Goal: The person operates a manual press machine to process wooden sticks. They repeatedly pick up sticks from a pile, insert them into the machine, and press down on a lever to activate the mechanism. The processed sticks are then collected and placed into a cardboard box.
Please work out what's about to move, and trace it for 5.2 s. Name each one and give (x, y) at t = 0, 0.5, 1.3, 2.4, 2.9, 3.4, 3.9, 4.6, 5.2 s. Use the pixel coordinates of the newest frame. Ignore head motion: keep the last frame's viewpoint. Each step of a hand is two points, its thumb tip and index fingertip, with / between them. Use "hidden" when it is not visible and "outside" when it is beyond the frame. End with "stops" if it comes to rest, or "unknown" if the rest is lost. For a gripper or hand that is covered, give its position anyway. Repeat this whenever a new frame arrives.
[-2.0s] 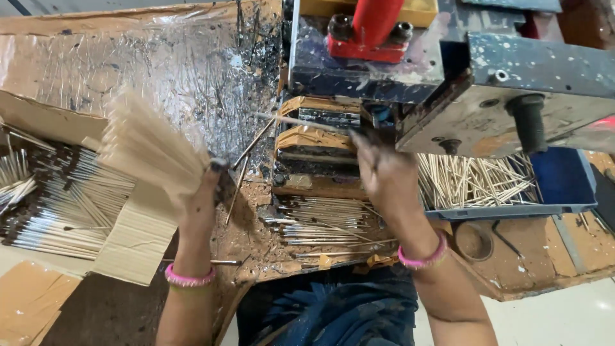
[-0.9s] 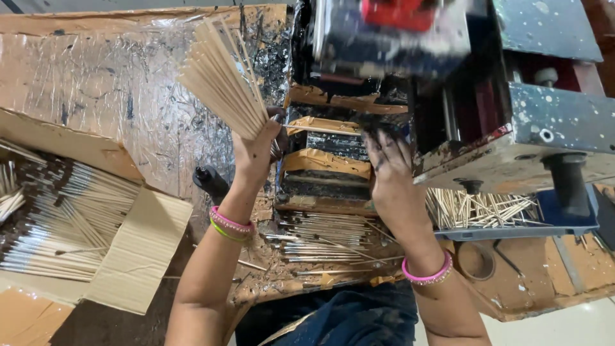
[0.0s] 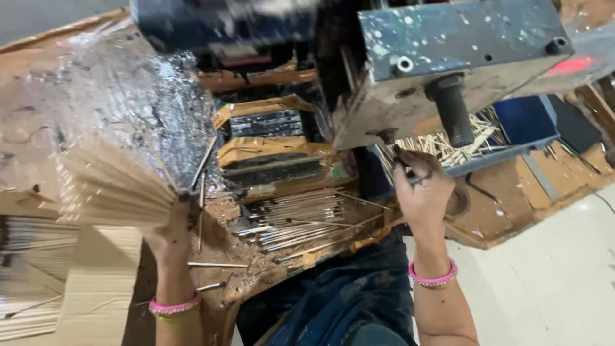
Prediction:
bundle of wooden sticks: (120, 190) (174, 170) (130, 85) (113, 140) (131, 86) (132, 124) (260, 211) (138, 88) (129, 144)
thin wooden stick: hidden hidden hidden (251, 160) (257, 145) (262, 130) hidden hidden hidden
left hand: (182, 200)/(176, 196) (216, 201)/(214, 181) (192, 118)/(186, 114) (191, 171)/(190, 160) (197, 119)/(194, 110) (193, 159)/(185, 147) (253, 224)/(254, 225) (199, 126)/(198, 127) (193, 164)/(192, 158)
right hand: (398, 166)/(400, 155) (333, 175)/(327, 165) (311, 127)/(315, 119) (315, 163)/(304, 148) (323, 140)/(311, 123) (337, 143)/(335, 136) (340, 194)/(333, 177) (332, 147)/(311, 116) (329, 133)/(341, 142)

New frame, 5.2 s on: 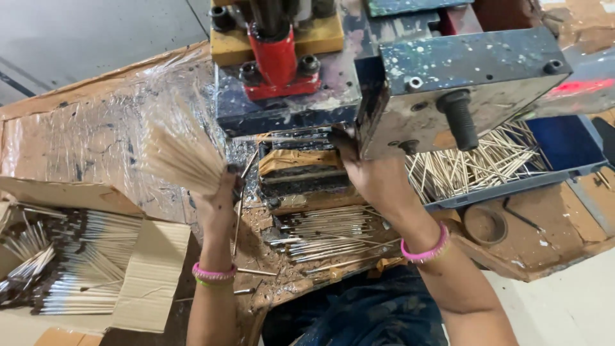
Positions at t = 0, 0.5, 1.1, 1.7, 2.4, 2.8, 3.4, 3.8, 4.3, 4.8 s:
bundle of wooden sticks: (183, 152) (291, 211) (197, 99) (194, 103) (273, 193) (186, 98) (196, 97) (158, 178) (201, 148) (199, 102)
thin wooden stick: hidden (336, 210) (291, 120) (292, 126) hidden hidden hidden hidden hidden hidden
thin wooden stick: hidden hidden hidden hidden (325, 194) (283, 125) hidden hidden hidden hidden
thin wooden stick: hidden hidden hidden hidden hidden hidden hidden hidden (297, 172) (297, 159)
left hand: (232, 172)/(231, 166) (279, 228)/(278, 229) (240, 132)/(239, 134) (240, 134)/(238, 131) (284, 220)/(285, 199) (235, 132)/(232, 128) (236, 135)/(238, 131) (214, 182)/(212, 184) (238, 181)/(235, 165) (243, 135)/(242, 133)
right hand: (352, 148)/(363, 156) (371, 203)/(371, 185) (352, 143)/(331, 118) (340, 130)/(350, 132) (362, 183)/(358, 171) (338, 133)/(316, 117) (343, 124)/(350, 116) (436, 181)/(440, 171) (355, 173)/(351, 160) (352, 151)/(339, 130)

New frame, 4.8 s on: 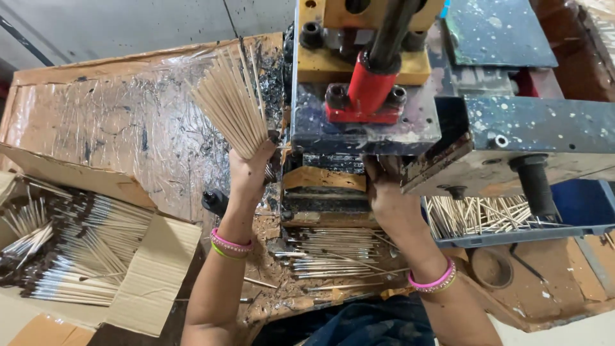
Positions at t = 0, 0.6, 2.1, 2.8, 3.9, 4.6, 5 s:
bundle of wooden sticks: (233, 108) (211, 132) (231, 111) (294, 216) (222, 105) (301, 206) (214, 142)
thin wooden stick: (324, 181) (327, 166) hidden hidden hidden hidden hidden
thin wooden stick: hidden hidden hidden hidden hidden (339, 210) (310, 172)
left hand: (270, 146)/(268, 144) (254, 163)/(255, 162) (274, 145)/(272, 144) (302, 246)/(305, 246) (268, 134)/(267, 136) (305, 232)/(314, 215) (256, 171)/(256, 166)
right hand: (376, 180)/(367, 157) (378, 183)/(371, 166) (377, 173)/(374, 160) (403, 233)/(404, 214) (365, 159)/(363, 147) (412, 223)/(412, 209) (365, 177)/(361, 168)

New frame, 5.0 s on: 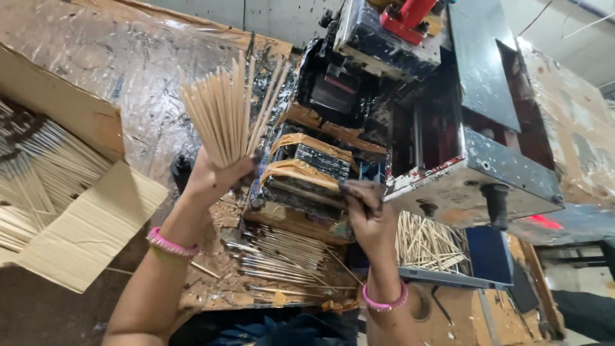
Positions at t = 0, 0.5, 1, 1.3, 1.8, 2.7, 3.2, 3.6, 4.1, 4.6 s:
bundle of wooden sticks: (223, 117) (251, 87) (230, 133) (208, 185) (218, 103) (239, 108) (255, 209) (232, 103) (254, 86) (217, 186)
thin wooden stick: (303, 176) (317, 173) (330, 170) hidden hidden hidden hidden hidden hidden hidden
thin wooden stick: hidden hidden hidden (270, 188) (299, 170) (317, 149) hidden hidden hidden hidden
thin wooden stick: hidden hidden hidden hidden hidden hidden (306, 225) (306, 171) (320, 177) (335, 184)
left hand: (254, 159)/(254, 154) (277, 133)/(276, 129) (260, 165)/(260, 162) (238, 203)/(240, 199) (251, 148)/(252, 151) (266, 147)/(268, 149) (257, 231)/(252, 233) (259, 151)/(260, 150) (279, 131)/(281, 126) (232, 203)/(228, 200)
right hand: (347, 196)/(348, 187) (356, 193)/(355, 174) (368, 201)/(371, 189) (402, 254)/(412, 246) (345, 201)/(340, 188) (357, 178)/(364, 199) (368, 259)/(375, 243) (348, 202)/(347, 189) (363, 194)/(361, 167) (369, 214)/(373, 204)

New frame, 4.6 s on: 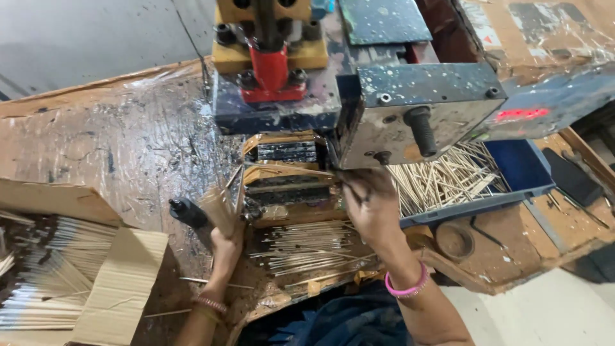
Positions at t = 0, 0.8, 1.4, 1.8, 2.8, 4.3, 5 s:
bundle of wooden sticks: (219, 211) (174, 164) (192, 116) (178, 176) (194, 110) (180, 154) (198, 114)
thin wooden stick: hidden (273, 179) (285, 170) (293, 163) hidden hidden hidden
left hand: (238, 221)/(235, 219) (223, 185)/(222, 180) (235, 143)/(237, 145) (216, 194)/(221, 198) (235, 138)/(234, 143) (220, 174)/(220, 171) (237, 138)/(240, 131)
right hand: (345, 185)/(344, 174) (322, 183)/(312, 173) (336, 163)/(320, 146) (349, 179)/(348, 172) (341, 159)/(319, 140) (323, 181)/(311, 166) (340, 162)/(328, 144)

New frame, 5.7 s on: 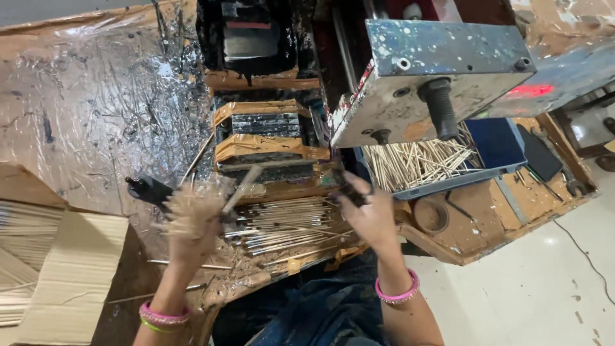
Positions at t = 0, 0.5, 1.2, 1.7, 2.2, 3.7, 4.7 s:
bundle of wooden sticks: (192, 211) (130, 91) (142, 76) (139, 178) (124, 111) (267, 203) (140, 73)
thin wooden stick: (241, 189) (240, 127) hidden hidden hidden hidden hidden
left hand: (220, 219)/(224, 215) (184, 125)/(189, 129) (192, 109)/(196, 111) (178, 193)/(178, 189) (184, 148)/(185, 145) (257, 215)/(261, 202) (196, 105)/(198, 113)
right hand: (345, 194)/(345, 174) (309, 139)/(285, 120) (316, 135)/(304, 112) (394, 183)/(400, 167) (304, 159)/(294, 144) (342, 195)/(338, 182) (312, 129)/(306, 114)

